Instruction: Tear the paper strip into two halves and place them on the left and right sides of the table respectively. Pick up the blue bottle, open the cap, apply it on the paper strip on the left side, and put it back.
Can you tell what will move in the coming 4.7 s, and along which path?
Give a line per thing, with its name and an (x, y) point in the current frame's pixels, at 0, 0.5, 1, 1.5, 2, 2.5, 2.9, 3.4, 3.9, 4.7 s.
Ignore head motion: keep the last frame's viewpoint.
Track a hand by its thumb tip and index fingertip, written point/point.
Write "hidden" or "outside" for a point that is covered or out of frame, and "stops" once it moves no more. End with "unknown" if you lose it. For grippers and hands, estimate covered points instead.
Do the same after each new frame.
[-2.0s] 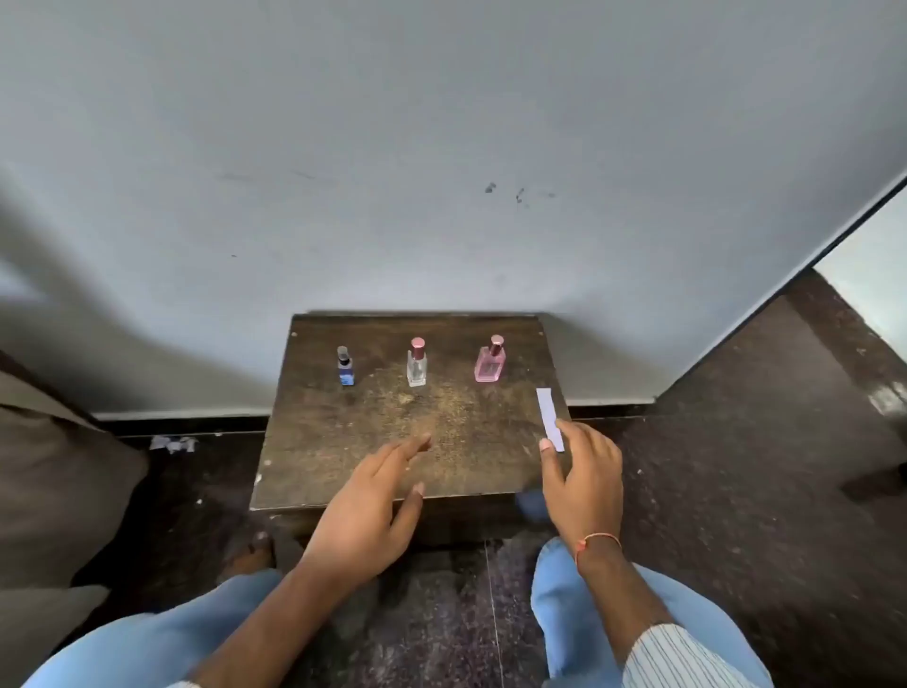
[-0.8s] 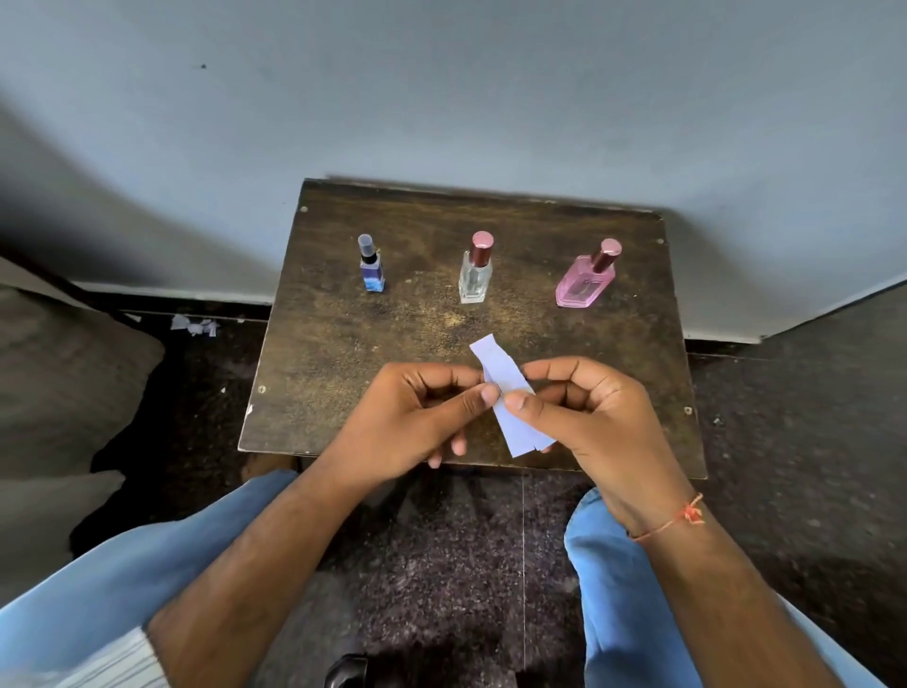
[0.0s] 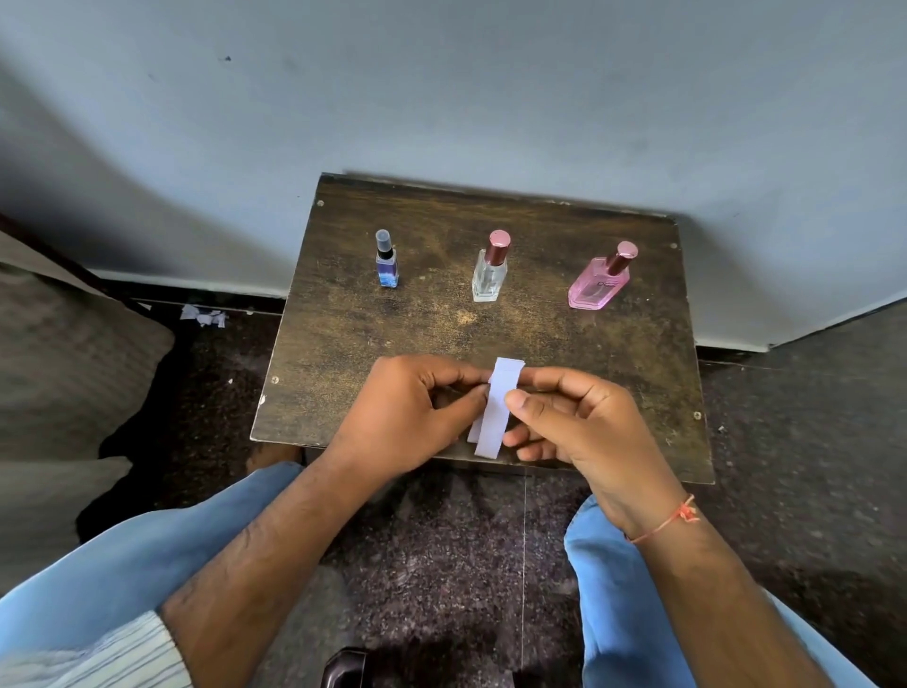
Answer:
white paper strip: (497, 409) (527, 443) (514, 455) (510, 449) (505, 440) (614, 416) (661, 397) (656, 395) stops
white paper strip: hidden (479, 423) (474, 439) (473, 440) (480, 431) (487, 405) (471, 402) (404, 372) (334, 326) (471, 350)
small blue spray bottle: (387, 264) (387, 264) (387, 264) (387, 264) (387, 264) (387, 264) (387, 264) (387, 264) (387, 263) (499, 363)
small clear plastic cap: (383, 240) (383, 240) (383, 240) (383, 240) (383, 240) (383, 240) (383, 240) (383, 240) (387, 240) (494, 330)
left hand: (478, 391)/(495, 375) (483, 397)/(491, 387) (496, 402)/(511, 385) (490, 399)/(503, 397) (493, 392)/(504, 392) (488, 380)/(497, 371) (464, 380)/(460, 347) (396, 352)/(400, 348) (329, 303)/(338, 284) (458, 349)/(479, 328)
right hand: (514, 401)/(512, 381) (519, 408)/(508, 374) (508, 417)/(504, 373) (515, 405)/(511, 370) (518, 401)/(522, 371) (617, 379)/(623, 359) (663, 366)/(667, 341) (531, 325)/(535, 312) (374, 283)/(387, 242) (495, 381)/(494, 359)

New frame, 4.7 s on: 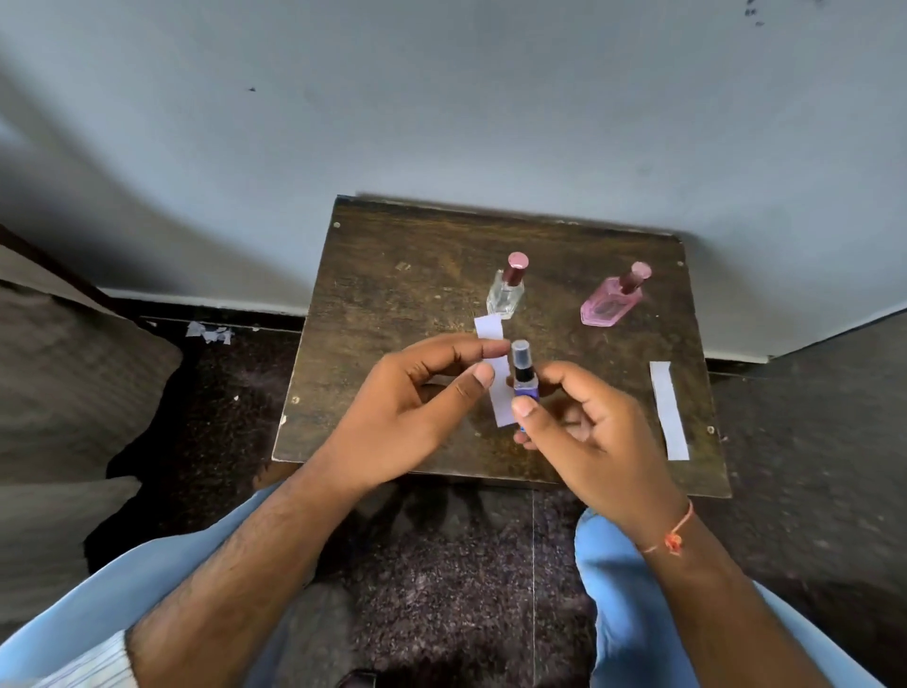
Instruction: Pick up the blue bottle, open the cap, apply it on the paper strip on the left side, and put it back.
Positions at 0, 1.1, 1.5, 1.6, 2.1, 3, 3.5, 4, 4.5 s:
white paper strip: (496, 372) (468, 366) (495, 390) (498, 391) (504, 377) (486, 388) (490, 400) stops
small blue spray bottle: (524, 384) (515, 386) (547, 387) (552, 389) (562, 377) (572, 387) (569, 388) hidden hidden
left hand: (484, 371)/(502, 350) (444, 337)/(463, 340) (473, 371)/(496, 370) (477, 369)/(499, 370) (448, 369)/(473, 373) (483, 366)/(481, 389) (489, 381)/(485, 399) (494, 386)/(492, 396) (495, 383)/(495, 392)
right hand: (521, 402)/(517, 380) (509, 395)/(497, 390) (497, 387)/(505, 394) (502, 388)/(508, 392) (512, 384)/(517, 383) (579, 332)/(553, 400) (578, 332)/(552, 402) (516, 363)/(529, 420) (525, 362)/(532, 421)

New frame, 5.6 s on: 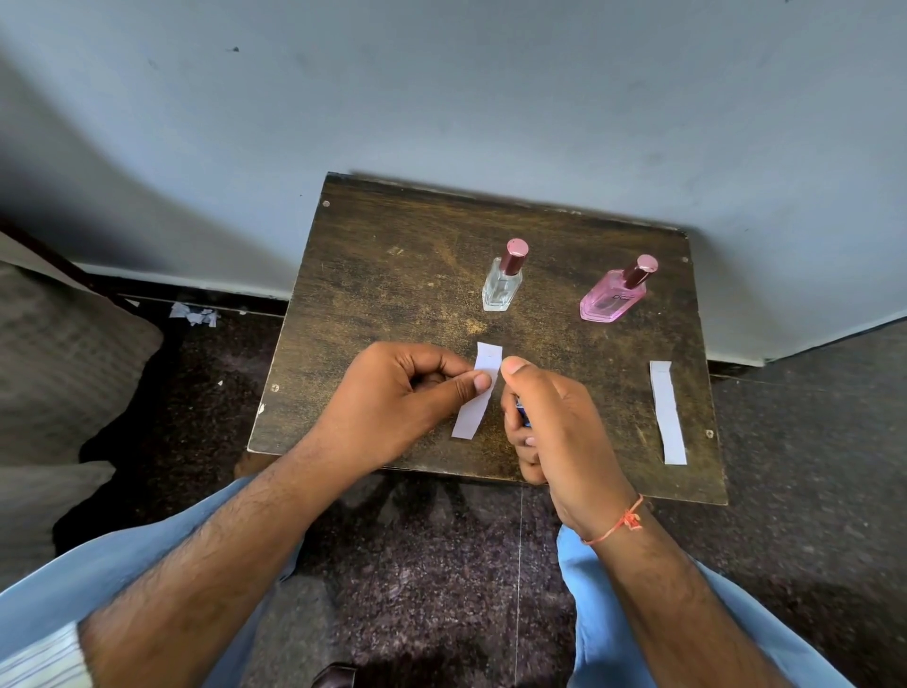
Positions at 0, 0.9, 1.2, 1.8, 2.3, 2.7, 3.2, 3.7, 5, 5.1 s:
white paper strip: (478, 393) (475, 396) (465, 390) (425, 397) (389, 357) (391, 339) (396, 339) (392, 359) (399, 310) (399, 310)
small blue spray bottle: (522, 409) (528, 404) (540, 375) (511, 361) (455, 314) (438, 295) (440, 295) (450, 313) (485, 349) (507, 354)
small clear plastic cap: hidden hidden hidden hidden hidden (270, 308) (286, 309) (322, 314) hidden hidden
left hand: (479, 376)/(480, 388) (481, 375)/(481, 385) (472, 372)/(476, 381) (435, 376)/(436, 389) (278, 262)/(291, 259) (283, 266)/(280, 265) (295, 266)/(301, 260) (327, 272)/(338, 264) (361, 335)/(375, 283) (385, 345)/(399, 302)
right hand: (511, 360)/(516, 424) (517, 350)/(519, 413) (484, 363)/(486, 383) (453, 362)/(456, 356) (411, 313)/(413, 317) (410, 293)/(415, 304) (410, 294)/(430, 278) (414, 310)/(434, 313) (440, 350)/(454, 338) (490, 370)/(491, 372)

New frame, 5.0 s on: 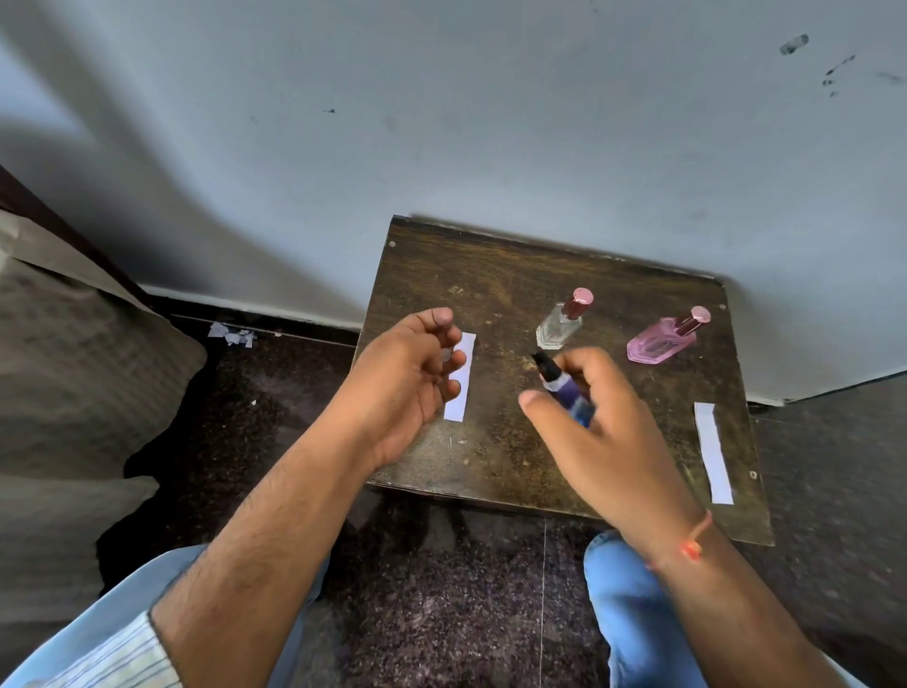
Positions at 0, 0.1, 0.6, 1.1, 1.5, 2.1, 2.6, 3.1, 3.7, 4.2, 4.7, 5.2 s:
small blue spray bottle: (565, 390) (588, 396) (604, 390) (611, 391) (583, 401) (576, 410) (569, 430) (563, 395) (505, 384) (478, 330) (471, 319) (469, 325)
small clear plastic cap: hidden hidden (539, 366) (548, 374) (526, 399) (531, 407) (532, 425) (529, 373) (496, 359) (479, 310) (472, 297) (474, 307)
left hand: (437, 370)/(455, 324) (457, 380)/(477, 342) (525, 373)/(546, 339) (543, 384)/(547, 355) (537, 415)/(521, 396) (532, 422)/(531, 385) (534, 431)/(537, 404) (529, 399)/(532, 377) (479, 387)/(483, 353) (454, 408)/(465, 364) stops
right hand: (523, 389)/(534, 379) (570, 410)/(571, 412) (588, 404)/(588, 383) (596, 409)/(597, 383) (579, 418)/(572, 391) (573, 423)/(566, 391) (558, 440)/(551, 401) (550, 411)/(558, 364) (502, 405)/(505, 374) (476, 345)/(483, 325) (469, 328)/(483, 314) (461, 333)/(492, 323)

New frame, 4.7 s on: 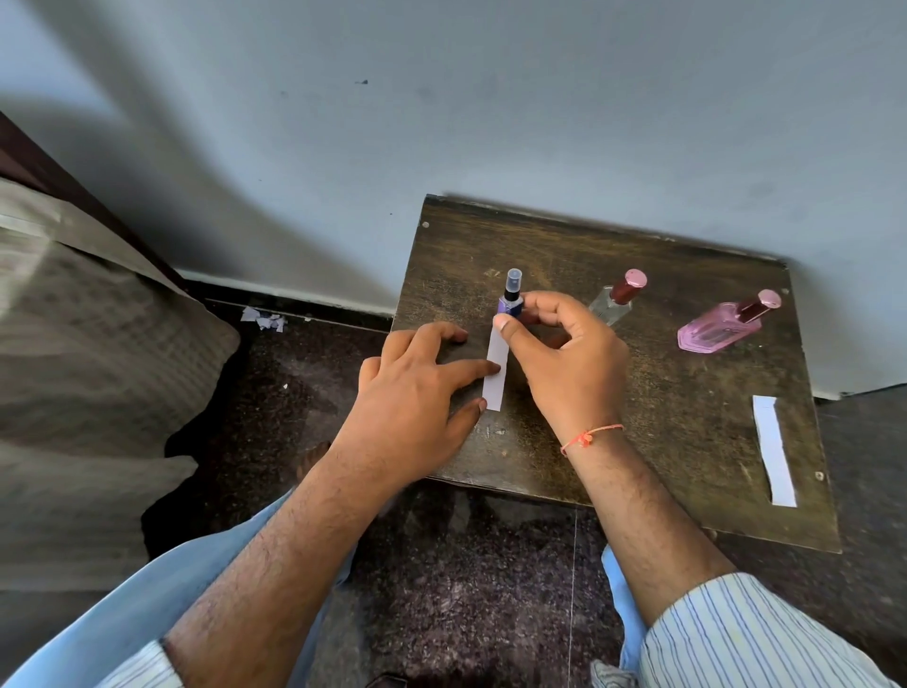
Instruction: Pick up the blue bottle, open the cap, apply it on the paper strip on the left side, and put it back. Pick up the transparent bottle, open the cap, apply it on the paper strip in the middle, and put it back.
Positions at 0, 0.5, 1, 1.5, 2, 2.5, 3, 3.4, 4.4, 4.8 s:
clear glass perfume bottle: (609, 306) (609, 306) (609, 306) (609, 306) (609, 306) (609, 306) (609, 306) (599, 322) (645, 412) (644, 384)
metallic pink cap: (629, 285) (629, 285) (629, 285) (629, 285) (629, 285) (629, 285) (629, 285) (616, 297) (633, 341) (551, 385)
left hand: (490, 396)/(500, 354) (487, 398)/(499, 356) (486, 396)/(500, 356) (487, 396)/(501, 356) (486, 394)/(500, 358) (545, 392)/(548, 385) (591, 371)/(597, 369) (583, 364)/(577, 373) (622, 344)/(632, 346) (544, 401)/(544, 371)
right hand: (507, 313)/(522, 298) (499, 318)/(532, 308) (506, 330)/(513, 302) (504, 327)/(514, 305) (502, 330)/(516, 305) (551, 361)/(563, 356) (603, 338)/(644, 302) (597, 332)/(614, 298) (635, 424)/(644, 382) (629, 398)/(646, 360)

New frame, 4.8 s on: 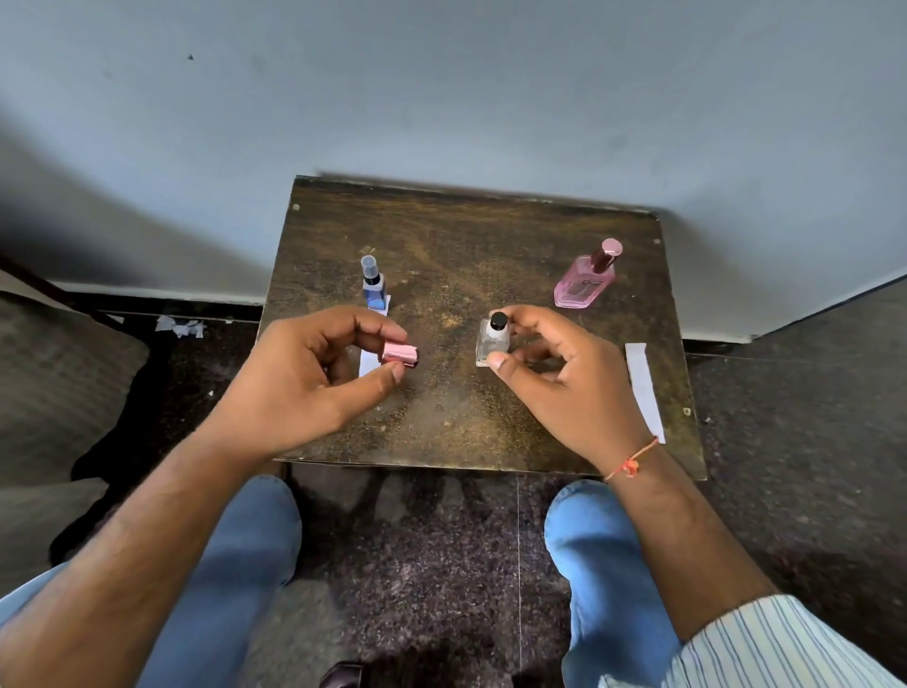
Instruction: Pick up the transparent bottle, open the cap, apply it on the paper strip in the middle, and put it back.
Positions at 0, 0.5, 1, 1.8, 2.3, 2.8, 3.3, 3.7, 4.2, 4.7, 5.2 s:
white paper strip: (645, 392) (645, 392) (645, 392) (703, 391) (586, 394) (534, 411) (510, 416) (532, 419) (529, 443) (558, 453) (648, 401)
white paper strip: hidden hidden hidden hidden (562, 403) (498, 419) (485, 420) (486, 417) (474, 405) (468, 379) (484, 401)
metallic pink cap: (400, 353) (333, 349) stops
left hand: (402, 371)/(399, 341) (336, 368)/(341, 347) (370, 370)/(350, 334) (474, 366)/(437, 396) (531, 395)/(532, 385) (499, 385)/(509, 384) (491, 388)/(497, 381) (491, 395)/(494, 390) (479, 385)/(476, 389) (462, 363)/(456, 369) (480, 387)/(475, 395)
right hand: (492, 359)/(496, 319) (489, 363)/(494, 303) (584, 357)/(601, 331) (675, 376)/(698, 346) (574, 386)/(575, 341) (519, 401)/(518, 359) (520, 392)/(518, 357) (520, 383)/(518, 356) (520, 407)/(504, 366) (547, 415)/(520, 367) (638, 371)/(643, 356)

